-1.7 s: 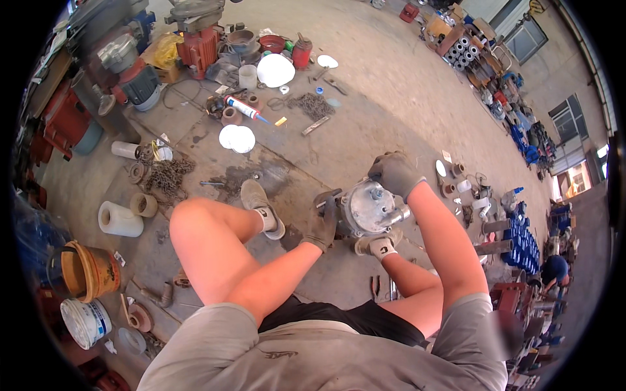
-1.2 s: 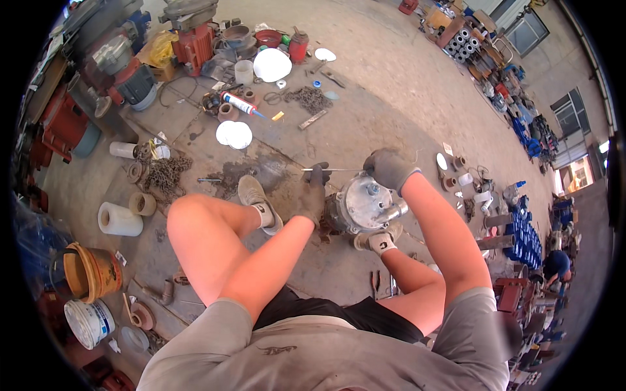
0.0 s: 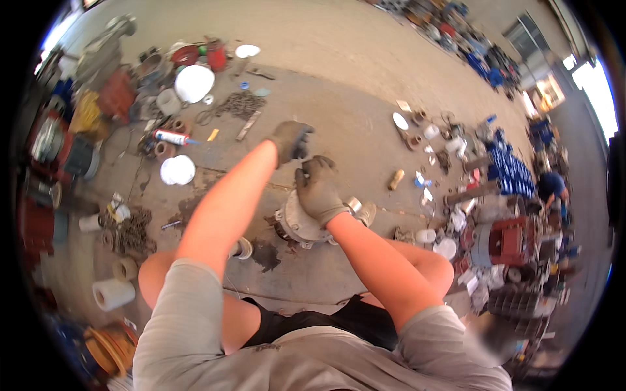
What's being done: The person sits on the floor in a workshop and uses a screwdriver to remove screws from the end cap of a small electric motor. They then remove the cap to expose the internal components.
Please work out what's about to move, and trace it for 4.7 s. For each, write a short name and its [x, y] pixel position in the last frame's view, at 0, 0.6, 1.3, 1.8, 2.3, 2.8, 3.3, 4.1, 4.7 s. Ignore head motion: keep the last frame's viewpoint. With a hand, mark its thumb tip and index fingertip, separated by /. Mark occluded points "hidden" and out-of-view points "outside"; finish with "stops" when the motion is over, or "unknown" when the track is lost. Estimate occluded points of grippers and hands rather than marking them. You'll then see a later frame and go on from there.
long L-shaped metal hex key: [296, 158] [274, 156] [271, 159] [275, 155] [286, 149] [267, 99] [343, 277] [317, 241] [335, 226]
left hand: [309, 127]/[312, 131] [263, 143]/[265, 135] [265, 149]/[271, 146] [279, 136]/[277, 143] [295, 135]/[291, 140] [255, 94]/[270, 87] [345, 305]/[365, 287] [312, 256]/[302, 233] [319, 244]/[305, 232]
right hand: [299, 173]/[304, 167] [302, 169]/[304, 168] [300, 174]/[305, 170] [312, 162]/[324, 151] [314, 172]/[320, 161] [339, 169]/[348, 159] [349, 270]/[338, 261] [330, 240]/[330, 235] [351, 220]/[366, 211]

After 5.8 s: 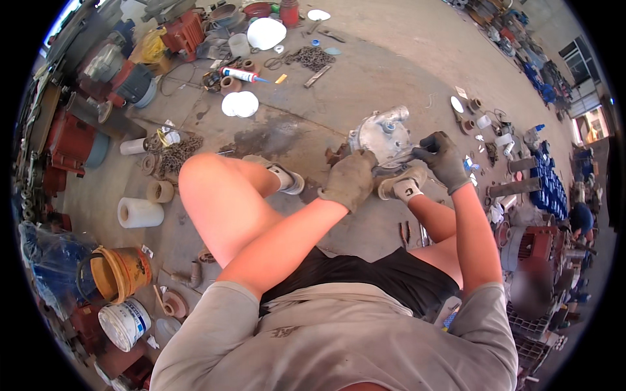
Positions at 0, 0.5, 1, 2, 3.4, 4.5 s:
long L-shaped metal hex key: [397, 158] [398, 173] [390, 171] [387, 185] [428, 165] [396, 170]
left hand: [368, 172]/[368, 162] [365, 173]/[368, 162] [370, 180]/[348, 129] [378, 176]/[361, 123] [369, 130]/[351, 124] [398, 174]/[395, 163]
right hand: [416, 152]/[425, 145] [420, 175]/[428, 176] [411, 179]/[417, 182] [380, 175]/[390, 194] [424, 160]/[415, 158] [404, 168]/[404, 172]

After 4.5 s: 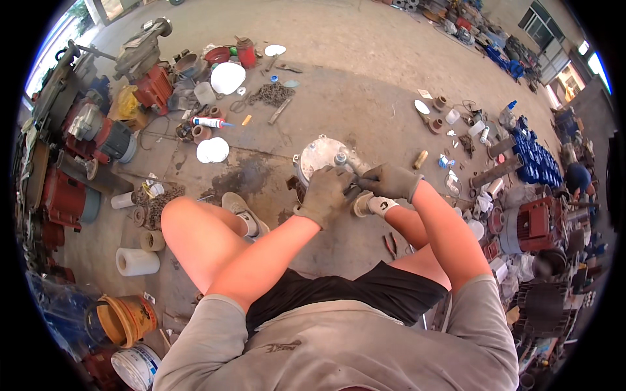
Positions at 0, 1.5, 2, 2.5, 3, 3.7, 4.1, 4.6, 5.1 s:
small electric motor with silver pump end cap: [324, 163] [326, 165] [326, 166] [326, 166] [329, 168] [327, 170] [336, 169] [326, 164] [326, 165]
long L-shaped metal hex key: [354, 187] [372, 194] [371, 191] [381, 178] [380, 207] [341, 224] [360, 210] [386, 189] [379, 186]
left hand: [355, 190]/[351, 181] [349, 218]/[343, 169] [359, 196]/[356, 183] [357, 189]/[356, 181] [342, 214]/[351, 178] [344, 201]/[345, 171] [344, 201]/[348, 176] [342, 202]/[339, 175] [341, 201]/[338, 176]
right hand: [360, 183]/[364, 186] [382, 195]/[384, 205] [380, 189]/[387, 201] [390, 166]/[400, 167] [385, 235]/[384, 239] [356, 201]/[352, 212] [363, 188]/[360, 189] [359, 189]/[356, 183] [355, 190]/[351, 182]

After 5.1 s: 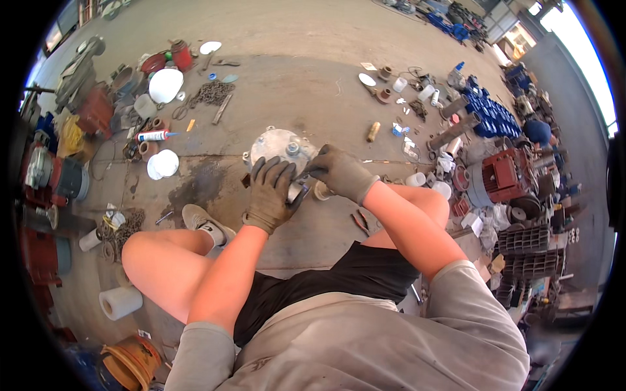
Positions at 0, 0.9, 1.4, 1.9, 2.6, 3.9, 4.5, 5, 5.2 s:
long L-shaped metal hex key: [337, 167] [290, 200] [315, 186] [341, 171] [340, 165] [313, 215] [330, 183] [327, 178] [323, 169]
left hand: [301, 191]/[293, 166] [288, 188]/[283, 171] [290, 192]/[288, 171] [289, 189]/[293, 170] [290, 188]/[295, 170] [291, 187]/[295, 171] [294, 188]/[295, 172] stops
right hand: [314, 177]/[308, 169] [274, 229]/[273, 240] [307, 185]/[308, 175] [322, 174]/[312, 165] [319, 175]/[308, 171] [307, 176]/[309, 179] [320, 174]/[315, 166] stops

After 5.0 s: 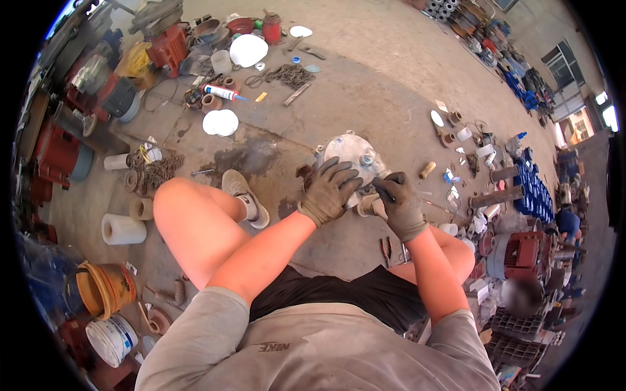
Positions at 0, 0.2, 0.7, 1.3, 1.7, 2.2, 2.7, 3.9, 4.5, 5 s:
long L-shaped metal hex key: [386, 200] [387, 191] [400, 191] [346, 229] [359, 221] [397, 198] [398, 198] [341, 229] [358, 207] [387, 209]
right hand: [381, 194]/[379, 184] [383, 197]/[379, 185] [406, 199]/[413, 205] [366, 207]/[362, 215] [377, 195]/[375, 198] [381, 196]/[380, 188] [379, 196]/[378, 188] [357, 211]/[356, 218] [379, 191]/[381, 190] [380, 196]/[379, 190]

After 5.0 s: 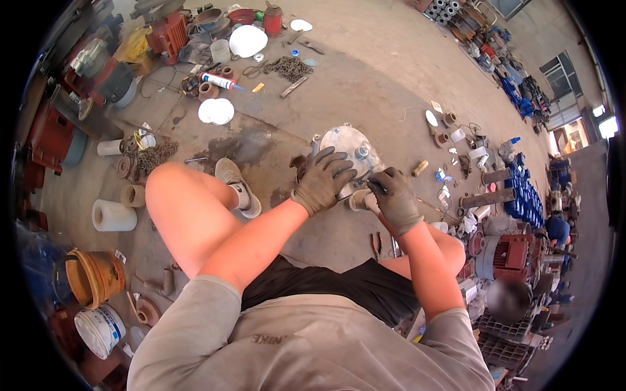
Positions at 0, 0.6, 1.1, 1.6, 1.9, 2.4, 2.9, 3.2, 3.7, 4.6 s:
long L-shaped metal hex key: [379, 199] [386, 197] [335, 221] [354, 193] [383, 203] [391, 189] [398, 192] [388, 188] [358, 210] [380, 187]
right hand: [372, 186]/[372, 180] [389, 210]/[395, 216] [350, 199]/[344, 206] [373, 193]/[373, 184] [371, 185]/[370, 176] [370, 185]/[368, 179] [375, 185]/[376, 177] [402, 194]/[406, 201] [343, 237]/[346, 246] [372, 186]/[372, 184]

